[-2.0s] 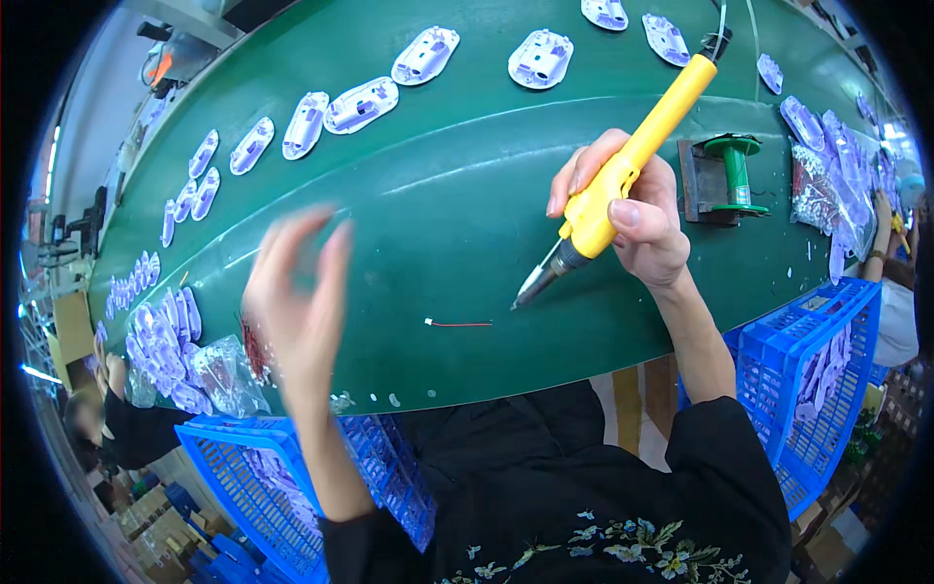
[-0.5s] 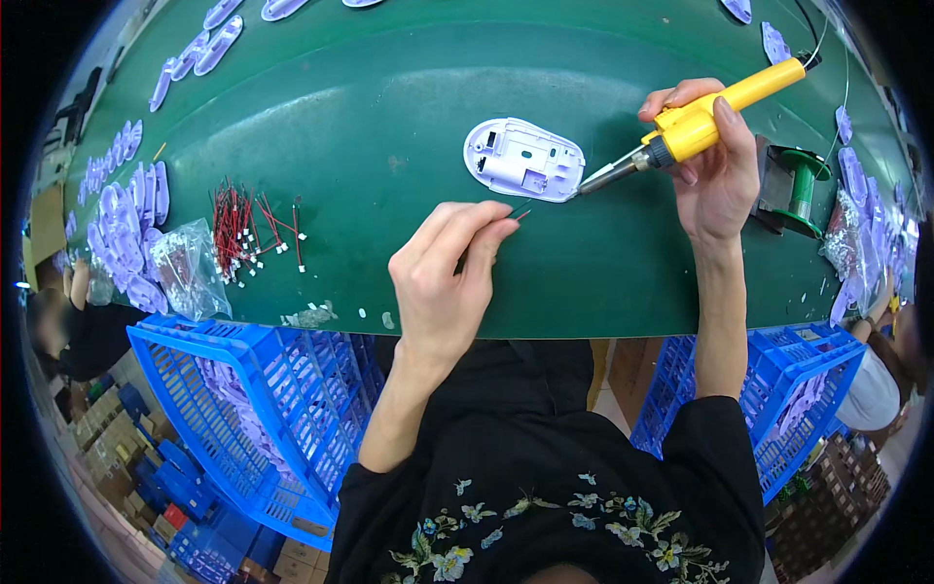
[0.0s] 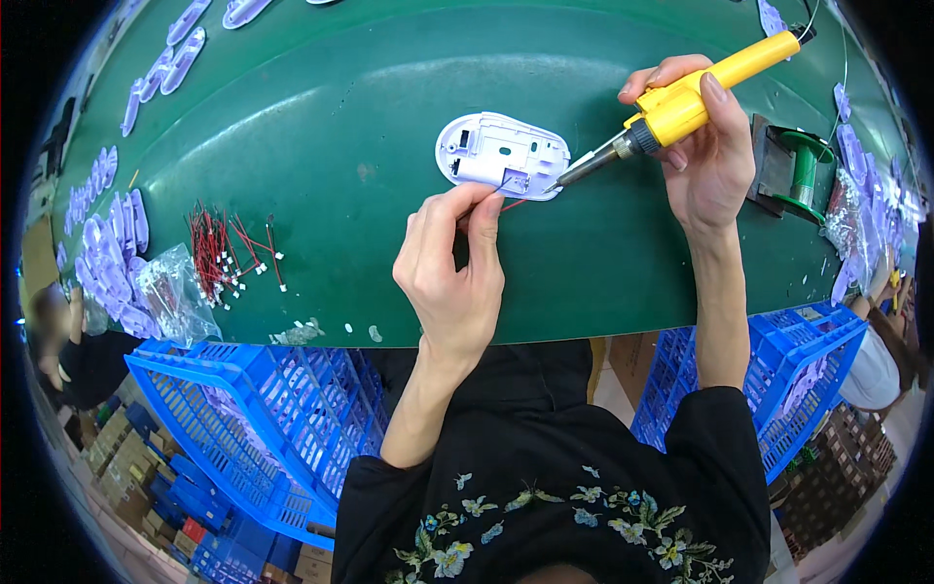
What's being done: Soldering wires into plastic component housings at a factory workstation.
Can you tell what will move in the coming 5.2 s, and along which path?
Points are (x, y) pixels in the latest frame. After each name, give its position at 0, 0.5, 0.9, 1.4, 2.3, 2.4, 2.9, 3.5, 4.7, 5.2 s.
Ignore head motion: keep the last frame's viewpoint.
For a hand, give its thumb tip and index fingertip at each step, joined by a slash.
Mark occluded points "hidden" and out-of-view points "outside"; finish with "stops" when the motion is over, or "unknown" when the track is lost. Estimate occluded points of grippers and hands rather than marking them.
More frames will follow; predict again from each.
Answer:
yellow soldering iron: (683, 111) (612, 64) (583, 64) (584, 72) (586, 76) (587, 75) (600, 72) (698, 83) (647, 84) (641, 86)
red and black wire with white connector: (485, 209) (369, 197) (369, 199) (373, 204) (381, 204) (383, 204) (382, 203) (385, 194) (470, 197) (481, 189)
left hand: (493, 195)/(481, 192) (408, 176)/(399, 177) (424, 170)/(416, 171) (428, 170)/(420, 171) (433, 174)/(426, 175) (432, 174)/(426, 175) (431, 174)/(425, 175) (434, 174)/(421, 173) (496, 208)/(498, 200) (490, 208)/(491, 197)
right hand: (711, 80)/(660, 77) (637, 22)/(588, 36) (598, 23)/(564, 40) (597, 29)/(563, 37) (598, 30)/(566, 39) (599, 30)/(567, 39) (625, 29)/(582, 32) (754, 67)/(677, 36) (673, 44)/(628, 55) (664, 48)/(622, 56)

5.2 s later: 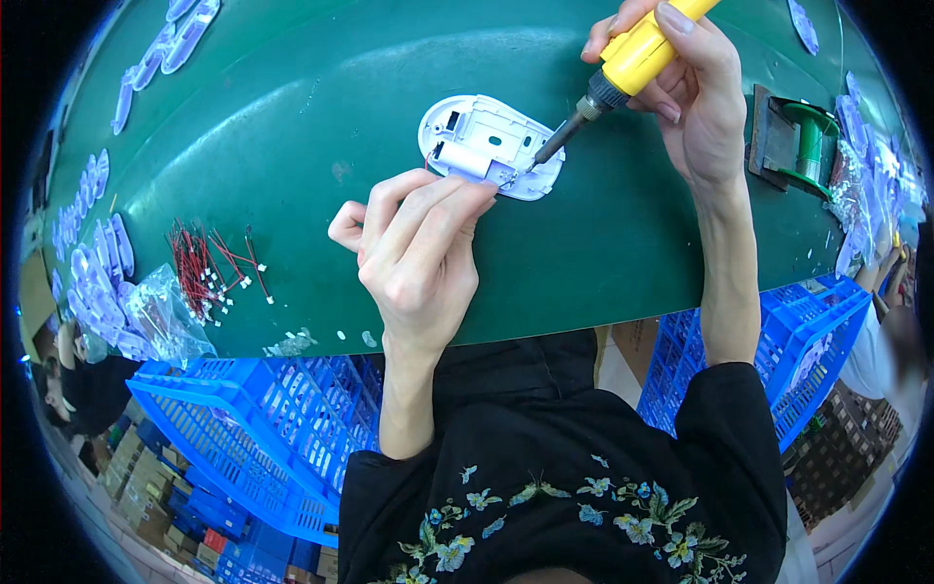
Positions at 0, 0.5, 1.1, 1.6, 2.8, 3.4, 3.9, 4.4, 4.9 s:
yellow soldering iron: (639, 55) (626, 60) (610, 67) (621, 73) (635, 82) (639, 88) (639, 86) (642, 86) (659, 75)
red and black wire with white connector: (464, 185) (437, 178) (433, 176) stops
right hand: (663, 14)/(615, 24) (643, 12)/(611, 27) (619, 19)/(594, 31) (627, 25)/(591, 30) (682, 78)/(597, 25) (695, 95)/(600, 30) (694, 92)/(602, 28) (698, 91)/(603, 26) (715, 72)/(628, 12)

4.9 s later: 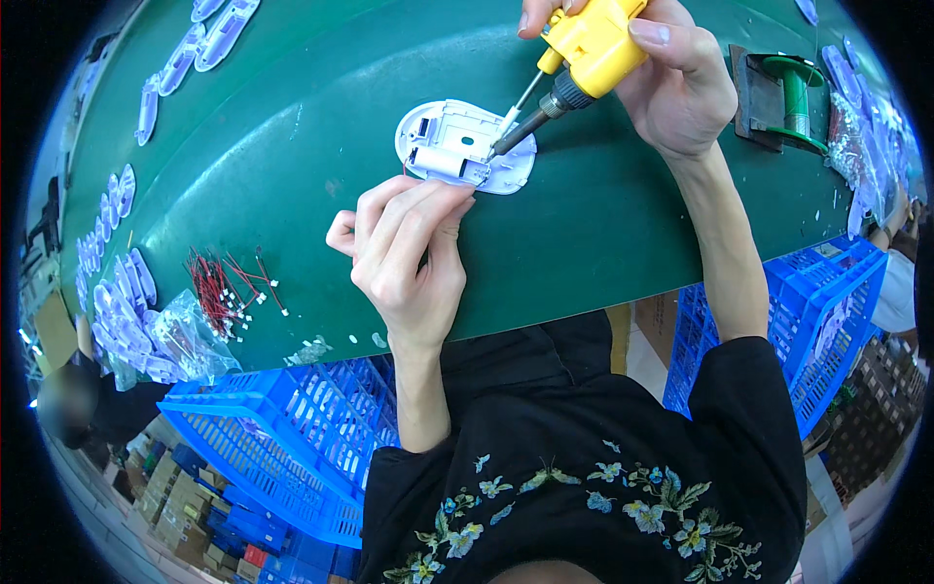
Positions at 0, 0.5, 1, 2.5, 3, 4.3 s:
yellow soldering iron: (598, 48) (598, 30) outside (680, 50) (573, 35) (551, 53)
lavender plastic housing: (466, 146) (464, 150) (436, 206) hidden hidden hidden
red and black wire with white connector: (412, 178) (408, 174) (382, 249) hidden hidden hidden
red and black wire with white connector: (270, 285) (270, 285) (270, 285) (270, 285) (270, 279) (443, 233)
left hand: (460, 197)/(458, 191) (455, 204)/(442, 184) (374, 279)/(371, 278) (416, 220)/(403, 175) (271, 286)/(266, 294) (448, 234)/(431, 231)
right hand: (650, 31)/outside (628, 20)/outside outside (707, 12)/(631, 5) (575, 6)/(543, 17) (540, 30)/(523, 37)

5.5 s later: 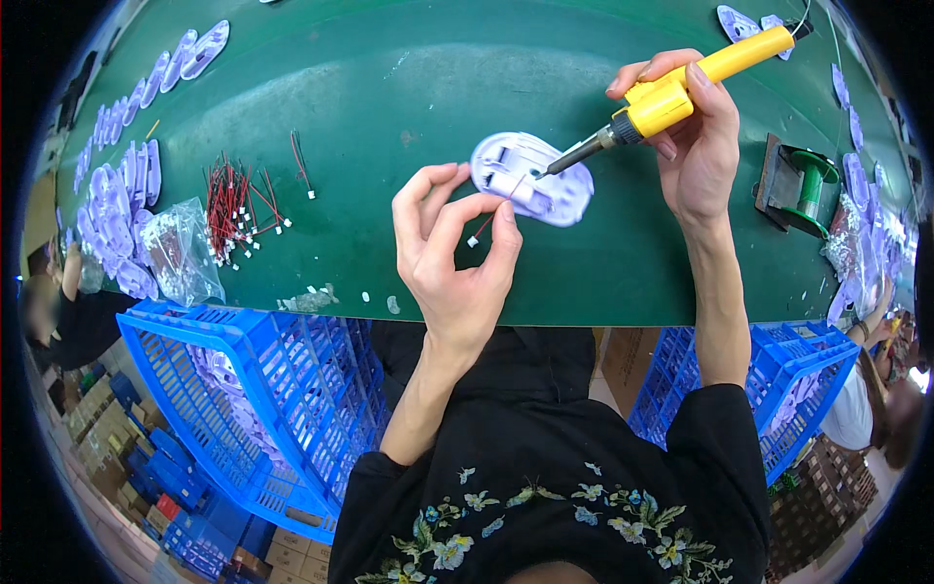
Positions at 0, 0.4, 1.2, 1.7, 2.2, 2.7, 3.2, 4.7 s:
yellow soldering iron: (668, 102) (657, 98) (638, 90) (635, 93) (633, 93) (633, 92) (639, 91) (734, 106)
red and black wire with white connector: (495, 213) (481, 216) (471, 211) (473, 212) (472, 210) (472, 210) (473, 210) hidden
left hand: (503, 211)/(491, 202) (496, 214)/(483, 207) (492, 205)/(479, 200) (489, 202)/(478, 198) (489, 201)/(478, 198) (487, 202)/(477, 197) (486, 202)/(475, 199) (256, 160)/(229, 139)
right hand: (689, 71)/(648, 70) (679, 73)/(640, 69) (661, 61)/(623, 63) (655, 64)/(621, 64) (654, 64)/(619, 64) (651, 64)/(618, 66) (657, 66)/(624, 62) (736, 98)/(707, 77)

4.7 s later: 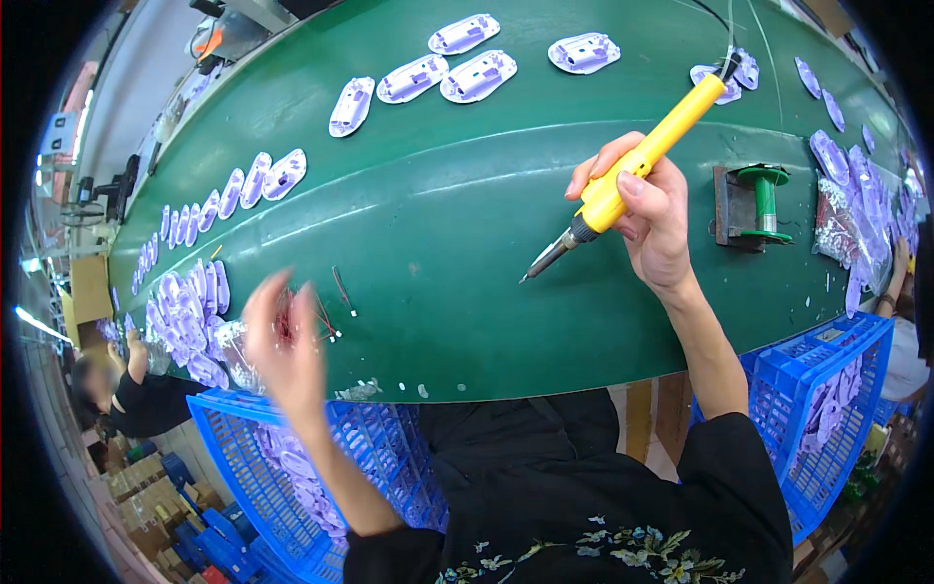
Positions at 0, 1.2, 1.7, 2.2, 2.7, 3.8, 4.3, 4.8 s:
yellow soldering iron: (625, 180) (593, 189) (565, 194) (562, 198) (563, 200) (587, 186) (552, 183) (541, 191)
lavender plastic housing: (584, 54) (584, 54) (584, 54) (584, 54) (584, 54) (492, 271) stops
red and black wire with white connector: (343, 291) (355, 287) (456, 310) (473, 314) (476, 312) (487, 313) (464, 305) (466, 305)
left hand: (309, 292)/(288, 276) (350, 295)/(340, 299) (451, 317)/(449, 311) (483, 315)/(469, 312) (484, 310)/(471, 309) (491, 310)/(484, 307) (466, 296)/(460, 299) (471, 293)/(464, 299)
right hand: (617, 176)/(601, 164) (600, 164)/(577, 168) (556, 181)/(549, 181) (552, 192)/(547, 184) (555, 190)/(547, 183) (597, 159)/(569, 172) (560, 157)/(542, 164) (540, 168)/(532, 170)

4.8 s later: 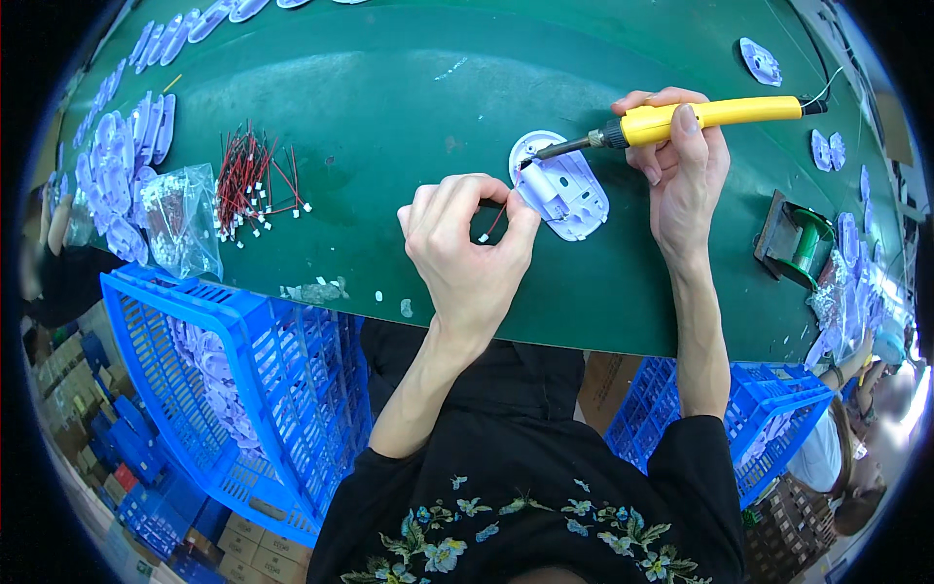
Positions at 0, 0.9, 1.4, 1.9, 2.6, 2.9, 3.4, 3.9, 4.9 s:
yellow soldering iron: (661, 124) (660, 127) (660, 127) (661, 127) (721, 131) (746, 150) (763, 175) (750, 186) (690, 153)
lavender plastic housing: (559, 185) (559, 185) (559, 185) (559, 185) (557, 182) (443, 253) hidden hidden hidden
red and black wire with white connector: (501, 212) hidden hidden (499, 206) (497, 201) (375, 281) hidden hidden hidden
lavender plastic housing: hidden hidden hidden hidden outside outside outside (692, 16) (499, 182)
right hand: (681, 103)/(654, 97) (674, 109)/(655, 98) (672, 111)/(654, 100) (670, 110)/(653, 99) (746, 119)/(713, 102) (767, 141)/(736, 120) (766, 178)/(735, 143) (766, 171)/(729, 156) (705, 144)/(674, 123)

